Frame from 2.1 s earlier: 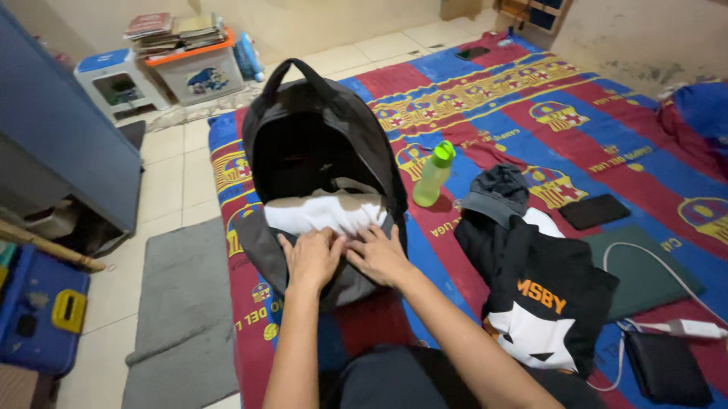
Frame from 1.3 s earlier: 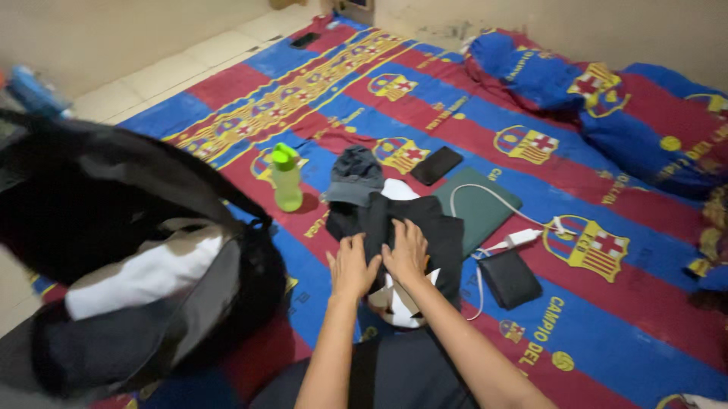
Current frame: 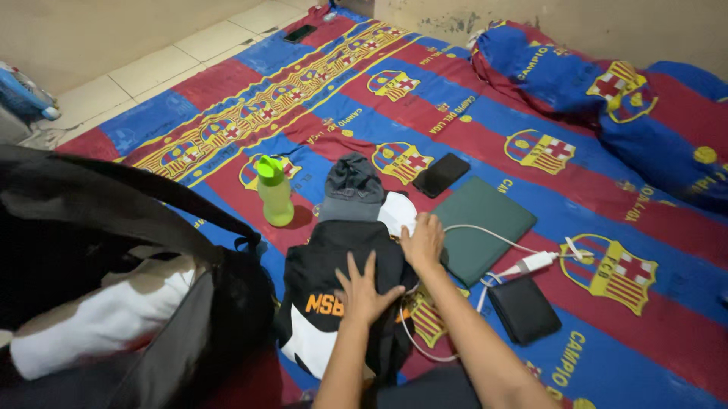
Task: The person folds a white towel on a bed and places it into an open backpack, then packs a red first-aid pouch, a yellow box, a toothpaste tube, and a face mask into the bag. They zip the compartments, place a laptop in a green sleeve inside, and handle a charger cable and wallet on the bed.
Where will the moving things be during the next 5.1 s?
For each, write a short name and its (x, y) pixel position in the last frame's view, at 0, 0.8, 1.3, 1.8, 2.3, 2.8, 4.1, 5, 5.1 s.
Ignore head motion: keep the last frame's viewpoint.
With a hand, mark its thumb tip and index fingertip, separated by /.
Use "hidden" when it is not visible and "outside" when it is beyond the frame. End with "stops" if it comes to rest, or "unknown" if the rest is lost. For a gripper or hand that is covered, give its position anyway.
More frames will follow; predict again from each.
black MSBY shirt: (339, 298) (335, 302) (324, 308) stops
white face mask: (397, 214) (393, 200) (318, 260) (285, 250) (308, 255) (310, 255) (231, 278) (174, 187) (172, 191)
dark gray backpack: (125, 278) (125, 278) (125, 278) (125, 278) (125, 278) (125, 278) (125, 278) (108, 273) (107, 278)
left hand: (399, 292)/(371, 253) (381, 283)/(359, 262) (290, 268)/(289, 258) (231, 280)/(234, 275) (278, 283)/(277, 274) (282, 277)/(282, 267) (181, 301)/(165, 285) (165, 275)/(125, 244) (149, 259)/(115, 223)
right hand: (403, 228)/(419, 220) (402, 200)/(406, 199) (326, 264)/(328, 259) (320, 255)/(321, 247) (318, 238)/(302, 244) (309, 269)/(302, 251) (217, 295)/(210, 283) (152, 206)/(135, 194) (155, 211)/(135, 198)

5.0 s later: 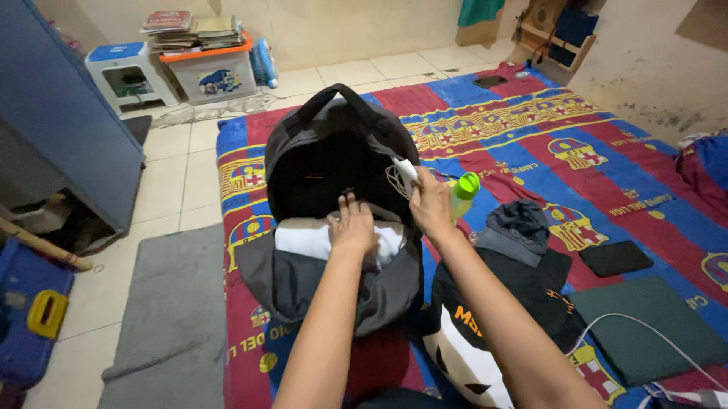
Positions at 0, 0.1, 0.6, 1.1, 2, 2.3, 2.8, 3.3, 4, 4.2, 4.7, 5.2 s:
left hand: (377, 237)/(360, 201) (370, 219)/(364, 183) (371, 224)/(375, 197) (369, 232)/(371, 224) (384, 239)/(369, 231) (382, 241)/(370, 236) (382, 242)/(370, 226) (379, 240)/(370, 229) (376, 245)/(360, 214) (339, 229)/(338, 210) (340, 235)/(333, 202) (335, 241)/(332, 195)
right hand: (417, 183)/(411, 170) (417, 187)/(412, 173) (420, 185)/(415, 172) (420, 188)/(414, 175) (392, 222)/(389, 207) (397, 220)/(389, 209) (389, 232)/(381, 203) (380, 226)/(376, 214) (372, 223)/(372, 215) (371, 222)/(372, 220) (368, 215)/(368, 210) (347, 215)/(349, 206)

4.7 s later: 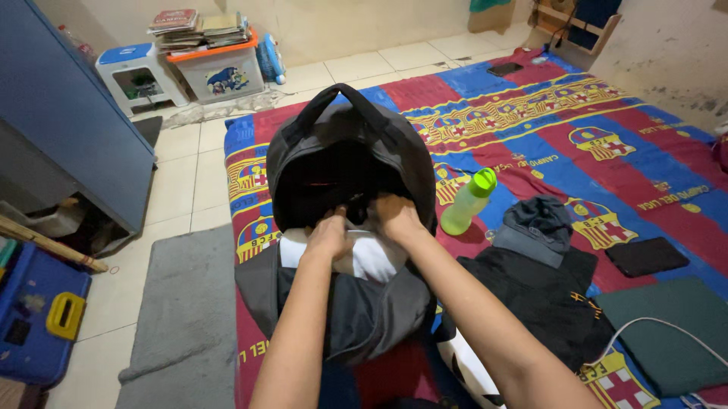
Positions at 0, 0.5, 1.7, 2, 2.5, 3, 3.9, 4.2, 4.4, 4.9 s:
pen: hidden hidden (438, 200) (457, 225) (414, 205) (384, 204) hidden hidden hidden hidden
left hand: (349, 239)/(342, 204) (345, 245)/(340, 197) (408, 228)/(417, 227) (433, 255)/(426, 246) (363, 232)/(362, 224) (368, 233)/(357, 227) (366, 237)/(354, 230) (365, 240)/(346, 229) (368, 245)/(346, 222) (368, 252)/(340, 208)
right hand: (379, 216)/(379, 212) (357, 217)/(359, 207) (459, 187)/(460, 177) (477, 208)/(475, 199) (415, 190)/(427, 184) (387, 205)/(393, 183) (364, 208)/(363, 193) (356, 217)/(353, 207) (359, 230)/(350, 217) (370, 231)/(362, 208)

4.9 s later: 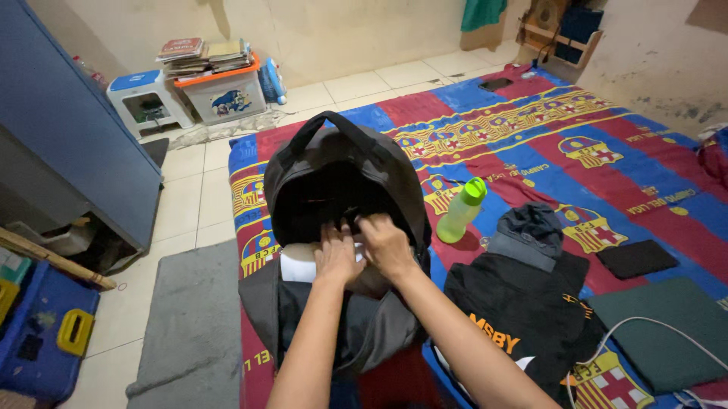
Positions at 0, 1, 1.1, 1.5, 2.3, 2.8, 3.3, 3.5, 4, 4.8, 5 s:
black MSBY shirt: (518, 322) (518, 322) (518, 322) (518, 322) (506, 334) (516, 327) (510, 335) stops
tablet in green case: (665, 334) (665, 334) (665, 334) (665, 334) (665, 334) (665, 334) (665, 334) (665, 334) (666, 342) (687, 324) (712, 296)
white charger with cable: (660, 324) (660, 324) (660, 324) (660, 324) (660, 324) (660, 324) (660, 324) (660, 324) outside outside outside
left hand: (368, 259)/(341, 218) (373, 259)/(346, 211) (396, 246)/(361, 206) (494, 289)/(480, 239) (550, 389)/(515, 327) (532, 331)/(506, 303) (641, 375)/(631, 336) (644, 373)/(629, 336) (611, 343)/(590, 337) (640, 340)/(624, 327) (648, 337)/(630, 314)
right hand: (369, 239)/(361, 217) (413, 231)/(402, 195) (415, 247)/(406, 212) (516, 281)/(513, 251) (540, 345)/(582, 329) (555, 330)/(561, 311) (664, 372)/(706, 374) (680, 362)/(725, 352) (663, 337)/(672, 347) (709, 346)/outside (726, 348)/outside

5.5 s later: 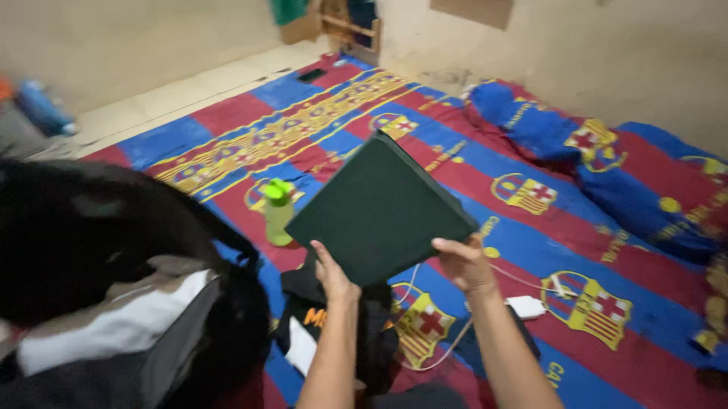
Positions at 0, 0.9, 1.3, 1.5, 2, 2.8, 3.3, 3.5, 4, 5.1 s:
tablet in green case: (380, 212) (233, 230) (142, 256) (140, 284) (177, 283) (229, 259) (358, 255) (357, 262) (347, 275) (349, 251)
left hand: (315, 244)/(325, 236) (170, 262)/(154, 253) (153, 288)/(132, 285) (74, 276)/(133, 274) (152, 311)/(159, 287) (203, 260)/(144, 219) (291, 256)/(282, 234) (302, 276)/(305, 261) (335, 278)/(333, 261) (301, 239)/(298, 217)
right hand: (432, 244)/(435, 220) (283, 232)/(288, 205) (202, 256)/(210, 239) (188, 289)/(181, 271) (263, 273)/(254, 251) (283, 248)/(280, 210) (373, 218)/(361, 192) (377, 226)/(369, 204) (348, 267)/(361, 244) (413, 252)/(415, 248)

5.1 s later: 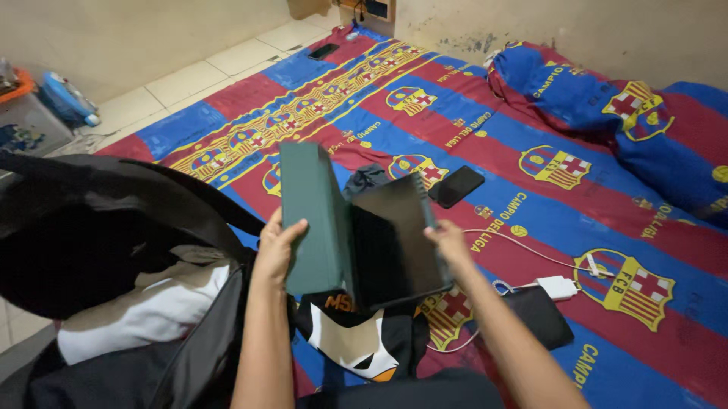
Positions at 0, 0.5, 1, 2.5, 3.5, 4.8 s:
tablet in green case: (358, 233) (341, 263) (312, 256) (303, 204) (72, 258) (85, 259)
dark gray backpack: (131, 284) (131, 284) (131, 284) (131, 284) (151, 272) (128, 289)
left hand: (306, 223)/(302, 200) (307, 255)/(307, 235) (297, 243)/(301, 229) (265, 273)/(266, 235) (211, 260)/(202, 254) (201, 288)/(165, 261)
right hand: (426, 231)/(429, 227) (370, 257)/(380, 239) (326, 262)/(333, 236) (324, 220)/(329, 175) (122, 252)/(130, 225) (122, 253)/(139, 222)

